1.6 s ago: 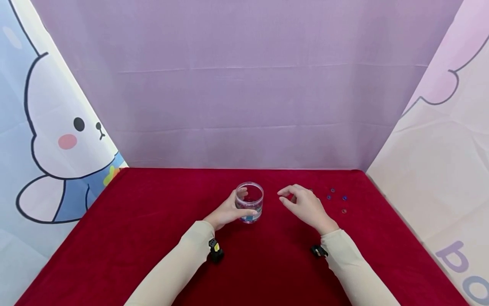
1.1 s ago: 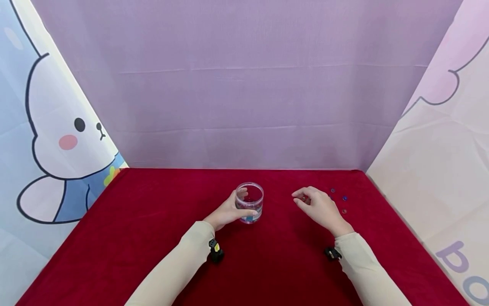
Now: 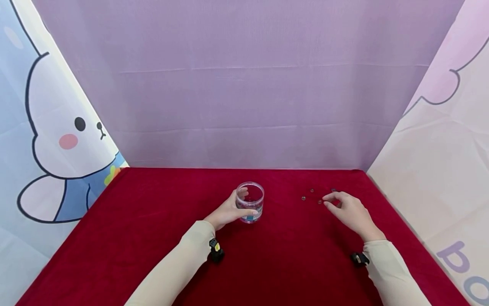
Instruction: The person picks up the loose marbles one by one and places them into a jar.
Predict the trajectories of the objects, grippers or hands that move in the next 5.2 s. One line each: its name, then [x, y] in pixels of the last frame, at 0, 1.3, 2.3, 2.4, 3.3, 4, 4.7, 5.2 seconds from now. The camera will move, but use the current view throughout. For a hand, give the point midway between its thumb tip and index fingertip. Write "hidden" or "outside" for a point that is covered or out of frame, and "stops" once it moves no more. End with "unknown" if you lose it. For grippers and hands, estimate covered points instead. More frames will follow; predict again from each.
small clear glass marble: hidden hidden [345, 210] [345, 210] [339, 207] [331, 201] [319, 197] [307, 195]
right hand: [324, 202] [340, 209] [344, 212] [344, 212] [338, 209] [328, 203] [317, 199] [307, 196]

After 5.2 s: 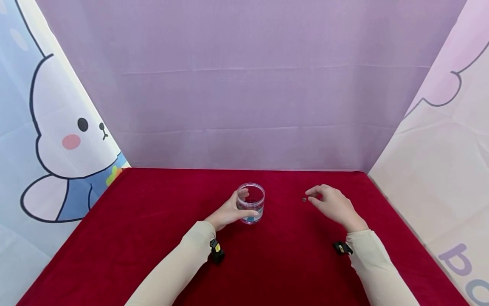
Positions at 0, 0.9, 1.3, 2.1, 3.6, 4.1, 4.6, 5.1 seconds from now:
small clear glass marble: [308, 196] [281, 192] [269, 193] hidden hidden hidden hidden hidden
right hand: [307, 197] [279, 195] [266, 196] [251, 199] [269, 198] [280, 198] [290, 197] [298, 196]

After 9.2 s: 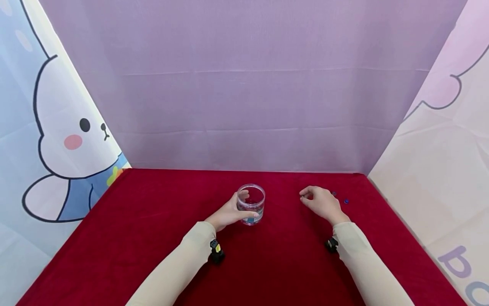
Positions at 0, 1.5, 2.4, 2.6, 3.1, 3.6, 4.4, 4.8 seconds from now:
small green glass marble: [302, 196] [270, 191] hidden hidden hidden hidden hidden hidden
right hand: [300, 197] [267, 193] [255, 195] [254, 195] [261, 194] [275, 194] [297, 196] [309, 195]

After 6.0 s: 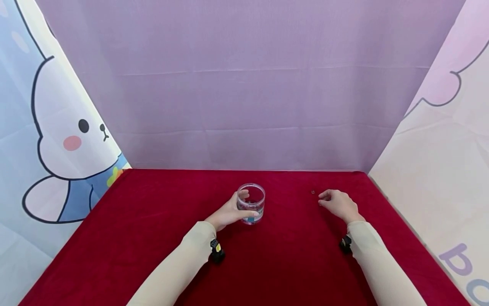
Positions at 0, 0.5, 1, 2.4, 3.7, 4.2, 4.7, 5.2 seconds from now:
small amber glass marble: [320, 204] [321, 203] [321, 203] [318, 197] [297, 193] [282, 190] [271, 190] hidden
right hand: [319, 200] [319, 204] [319, 204] [316, 199] [296, 194] [281, 192] [268, 192] [257, 195]

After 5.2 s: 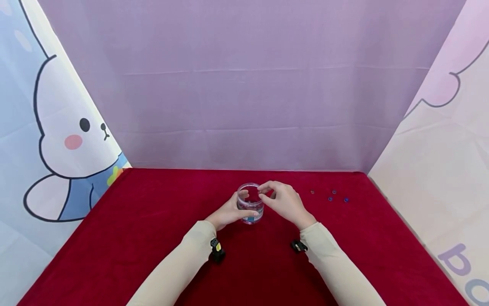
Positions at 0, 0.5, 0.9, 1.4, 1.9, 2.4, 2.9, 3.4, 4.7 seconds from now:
right hand: [257, 194] [258, 194] [264, 193] [280, 196] [294, 197] [307, 195] [317, 191] [325, 190] [327, 198]

